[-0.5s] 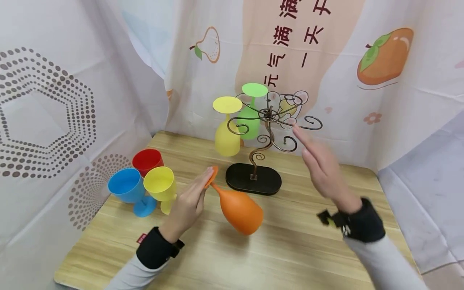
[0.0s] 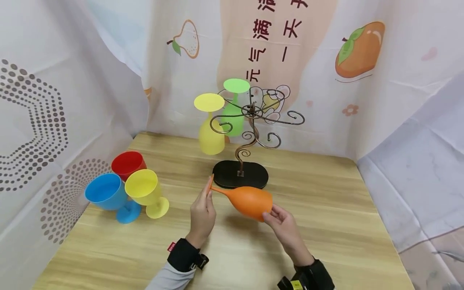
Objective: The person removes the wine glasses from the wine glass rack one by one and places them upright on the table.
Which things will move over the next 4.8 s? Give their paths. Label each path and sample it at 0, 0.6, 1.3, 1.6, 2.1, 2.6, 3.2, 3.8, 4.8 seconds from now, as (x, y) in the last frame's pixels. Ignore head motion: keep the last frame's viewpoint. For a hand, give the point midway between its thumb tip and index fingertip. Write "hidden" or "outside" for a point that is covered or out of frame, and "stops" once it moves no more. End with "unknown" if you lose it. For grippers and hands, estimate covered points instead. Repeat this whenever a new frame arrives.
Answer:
orange plastic wine glass: (245, 200) (262, 193) (330, 191) (331, 193) (340, 210) stops
yellow plastic wine glass: (212, 131) (212, 131) (212, 131) (212, 131) (212, 131) (214, 134) (216, 127) (220, 141) (241, 190)
left hand: (213, 187) (228, 190) (218, 202) (211, 181) (211, 107) (216, 108) (212, 95) (213, 108) (207, 178)
right hand: (266, 209) (274, 203) (339, 201) (340, 201) (289, 128) (255, 130) (254, 131) (255, 130) (271, 204)

